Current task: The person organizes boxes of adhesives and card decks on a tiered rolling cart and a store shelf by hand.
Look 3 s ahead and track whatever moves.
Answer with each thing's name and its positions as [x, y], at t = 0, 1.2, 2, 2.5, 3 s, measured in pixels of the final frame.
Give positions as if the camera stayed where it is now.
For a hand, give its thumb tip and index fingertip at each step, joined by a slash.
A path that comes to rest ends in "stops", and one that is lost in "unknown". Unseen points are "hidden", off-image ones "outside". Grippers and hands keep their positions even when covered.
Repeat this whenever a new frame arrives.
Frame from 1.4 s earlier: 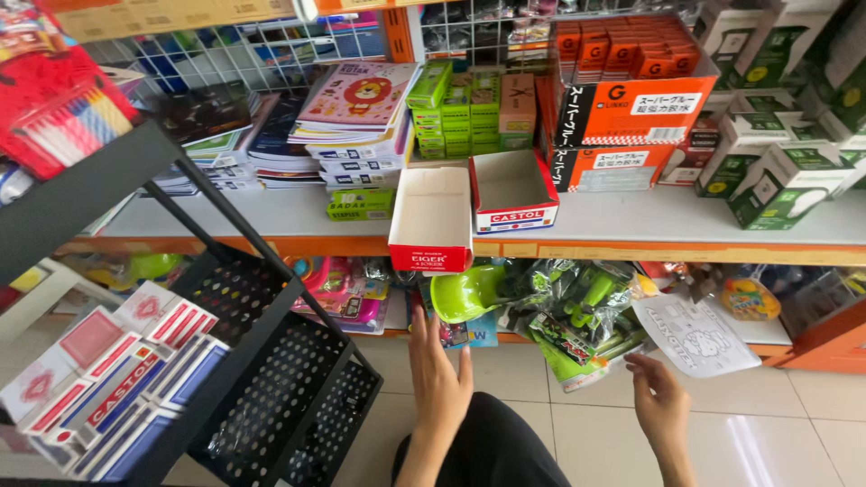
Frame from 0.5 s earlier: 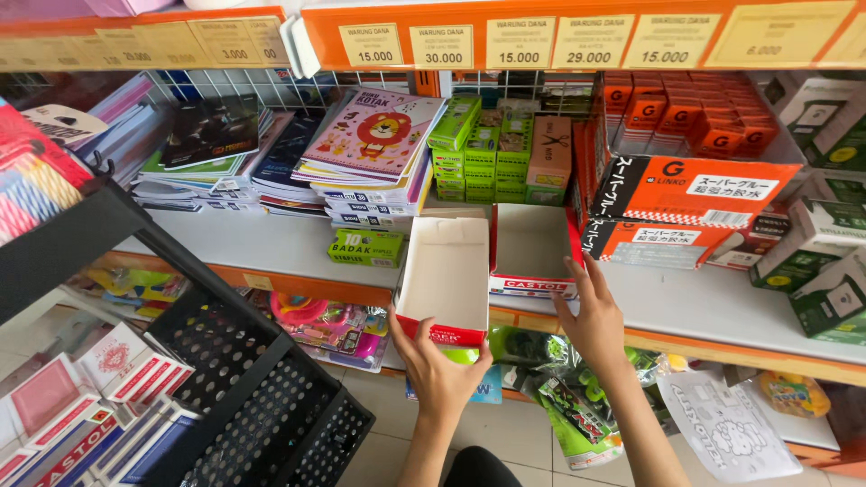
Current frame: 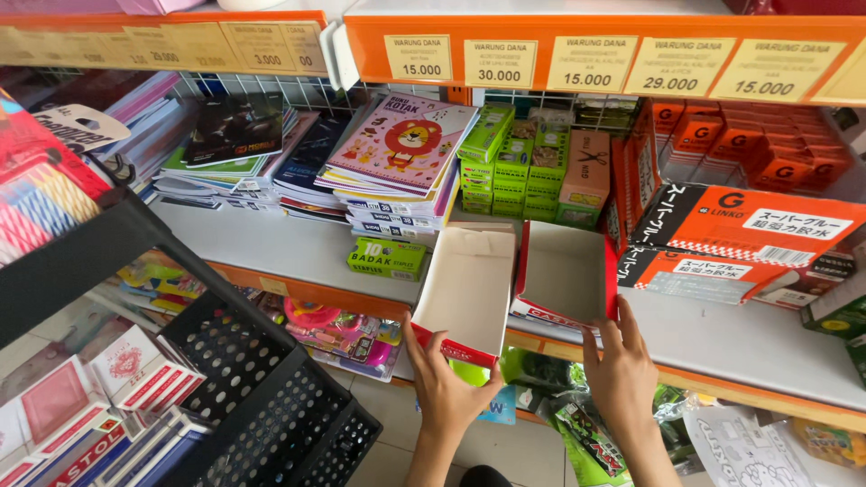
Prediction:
red and white Eiger playing card carton: [467, 295] [480, 243] stops
red and white Castol carton: [564, 277] [567, 255] stops
open orange super glue display box: [744, 189] [744, 189] [763, 192] [753, 234] [680, 377]
left hand: [491, 360]/[445, 335] [573, 312]/[517, 265] [668, 214]/[679, 180] [626, 238]/[605, 215] [580, 375]/[573, 316]
right hand: [588, 332]/[594, 325] [735, 283]/[812, 258] [804, 238]/outside [791, 332]/[863, 323] outside

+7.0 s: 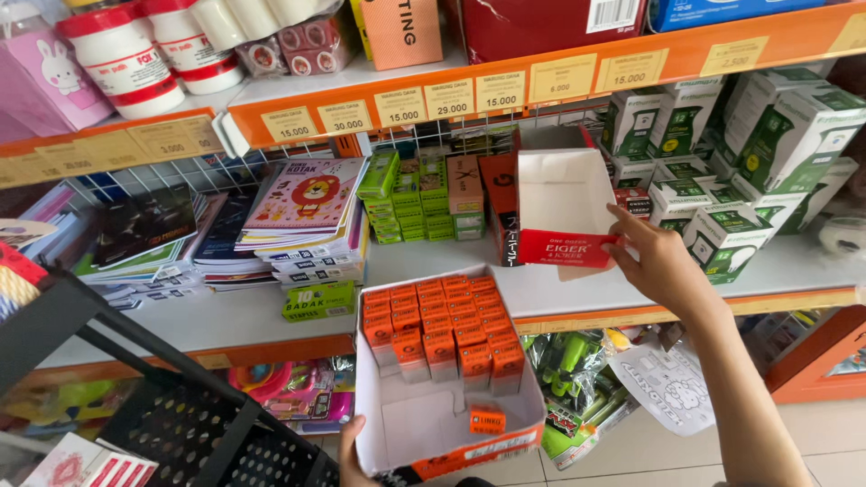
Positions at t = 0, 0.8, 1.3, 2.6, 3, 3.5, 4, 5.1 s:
red and white Eiger playing card carton: [564, 207] [551, 153] [543, 189] [559, 144] [560, 144] [572, 152] stops
open orange super glue display box: [444, 372] [459, 342] [460, 346] [457, 338] [459, 326] [457, 305] [457, 301] [428, 300]
left hand: [397, 443]/[365, 413] [412, 396]/[394, 364] [413, 392]/[386, 364] [421, 394]/[394, 360] [447, 385]/[401, 378] [479, 358]/[427, 355] [374, 350]/[363, 330] [513, 392]/[454, 376]
right hand: [612, 247]/[610, 213] [597, 164]/[601, 139] [632, 190]/[611, 176] [591, 137]/[604, 108] [551, 158]/[604, 110] [557, 237]/[597, 207] [523, 334]/[528, 291] [480, 282]/[486, 256]

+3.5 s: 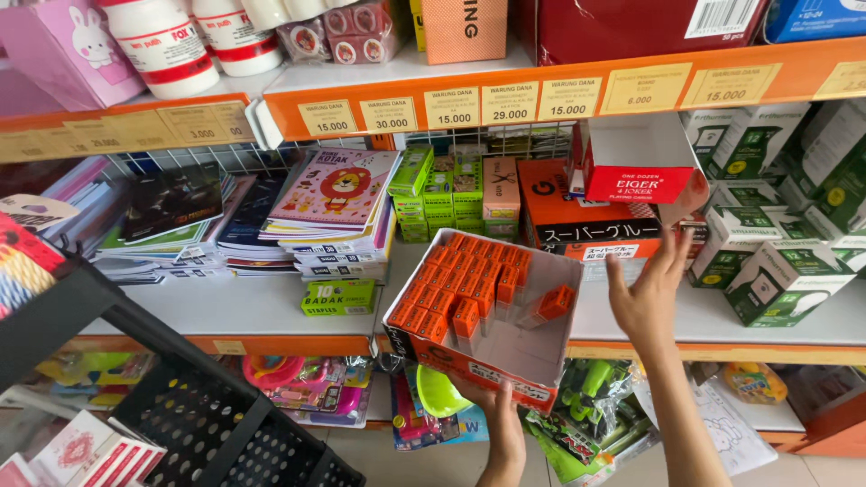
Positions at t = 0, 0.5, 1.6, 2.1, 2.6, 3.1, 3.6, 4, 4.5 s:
open orange super glue display box: [484, 318] [490, 313] [470, 316] [468, 330] [471, 311] [480, 296] [478, 309] stops
small orange super glue pack: hidden hidden hidden hidden hidden hidden [519, 306] [519, 306] [542, 293]
left hand: [506, 381]/[449, 369] [395, 360]/[385, 335] [540, 422]/[478, 398] [568, 447]/[507, 411] [506, 375]/[429, 358] [462, 354]/[450, 327] [496, 332]/[500, 321] [487, 332]/[490, 315] [470, 325]/[467, 302]
right hand: [609, 261]/[657, 232] [559, 362]/[567, 315] [516, 300]/[524, 272] [505, 325]/[500, 296] [530, 296]/[521, 265] [532, 312]/[521, 303] [536, 334]/[533, 322] [534, 335]/[537, 316] [562, 295]/[571, 276]

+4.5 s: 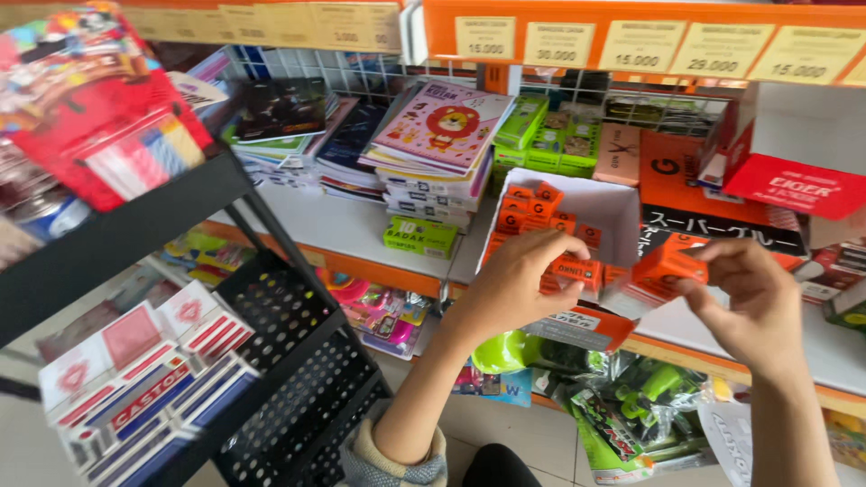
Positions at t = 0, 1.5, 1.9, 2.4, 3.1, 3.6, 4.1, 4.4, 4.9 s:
small orange super glue pack: [574, 275] [202, 329] [212, 333] [201, 340] [192, 332] stops
small orange super glue pack: [658, 273] [236, 313] [236, 320] [236, 313] [206, 318] [195, 345] [202, 345] stops
left hand: [579, 286]/[582, 262] [186, 336]/[178, 313] [192, 344]/[179, 324] [192, 355]/[176, 337] [234, 382]/[216, 366] [231, 380]/[210, 367] [227, 375]/[180, 341] [241, 366]/[183, 335] [424, 323]/[413, 284]
right hand: [683, 280]/[700, 263] [237, 309]/[224, 289] [239, 316]/[223, 297] [236, 307]/[221, 289] [204, 311]/[187, 294] [194, 344]/[169, 333] [198, 346]/[173, 336] [248, 350]/[223, 322] [593, 211]/[577, 200]

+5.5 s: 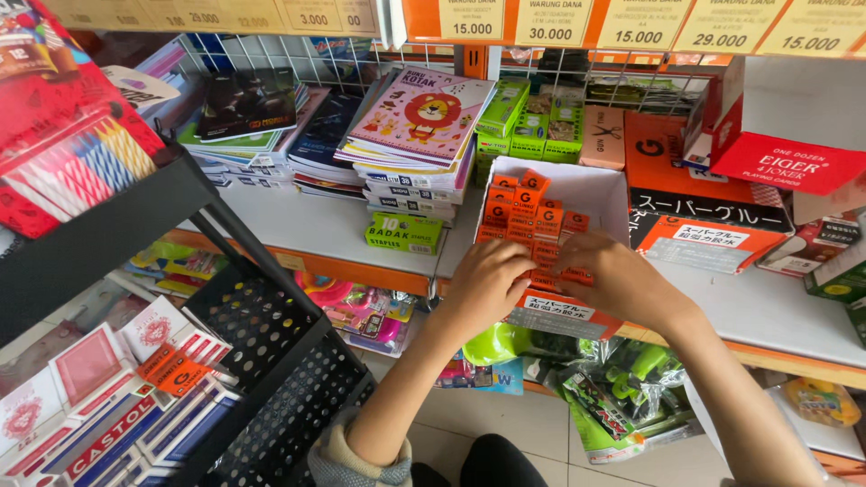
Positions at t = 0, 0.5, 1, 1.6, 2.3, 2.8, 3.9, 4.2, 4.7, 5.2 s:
small orange super glue pack: hidden hidden [523, 273] [337, 321] [112, 391] [130, 385] [209, 349] [211, 354] [217, 353] [223, 353]
small orange super glue pack: hidden [555, 277] [573, 270] [423, 263] [206, 333] [188, 341] [195, 331] [200, 336] stops
left hand: [526, 283]/[531, 271] [520, 289]/[516, 273] [520, 278]/[517, 270] [315, 335]/[318, 306] [92, 411]/[81, 373] [113, 401]/[105, 366] [201, 361]/[190, 335] [197, 370]/[178, 339] [211, 355]/[183, 323] [447, 283]/[453, 257]
right hand: [560, 285]/[552, 271] [556, 292]/[562, 274] [589, 274]/[583, 248] [458, 269]/[454, 233] [219, 330]/[188, 317] [196, 346]/[162, 337] [212, 359]/[204, 340] [236, 359]/[238, 357] [244, 355]/[235, 334] [474, 273]/[456, 265]

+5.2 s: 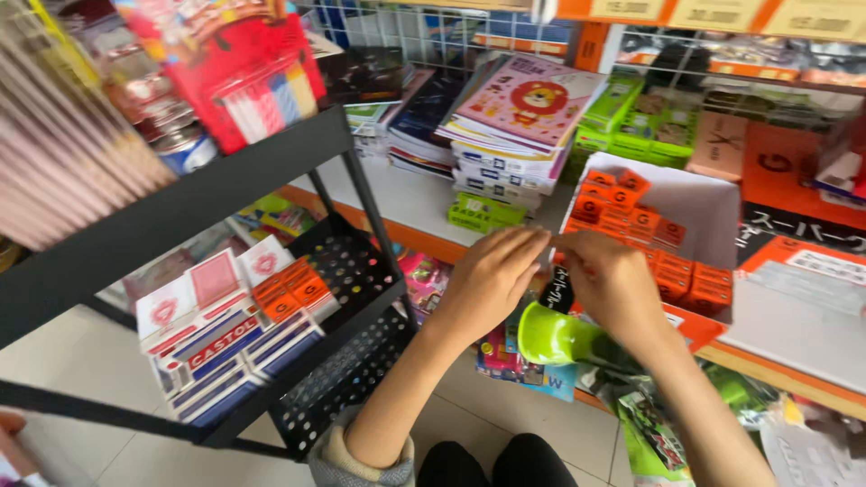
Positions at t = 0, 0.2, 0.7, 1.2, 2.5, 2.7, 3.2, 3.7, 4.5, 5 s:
small orange super glue pack: hidden hidden hidden hidden [247, 353] [224, 342] [266, 320] [249, 337] [299, 299] [361, 265]
small orange super glue pack: hidden hidden hidden [641, 266] [398, 300] [331, 295] [326, 308] [321, 326] [325, 334] [330, 325]
left hand: [535, 263]/[547, 238] [578, 260]/[587, 249] [572, 266]/[576, 253] [571, 269]/[575, 254] [250, 362]/[237, 329] [217, 350]/[205, 316] [262, 325]/[250, 295] [239, 336]/[218, 311] [298, 288]/[283, 260] [353, 312]/[312, 257]
right hand: [564, 258]/[547, 247] [666, 260]/[658, 249] [645, 284]/[645, 264] [637, 285]/[642, 262] [430, 293]/[424, 265] [354, 290]/[344, 271] [341, 300]/[325, 282] [331, 318]/[311, 296] [342, 303]/[335, 258] [373, 274]/[375, 223]

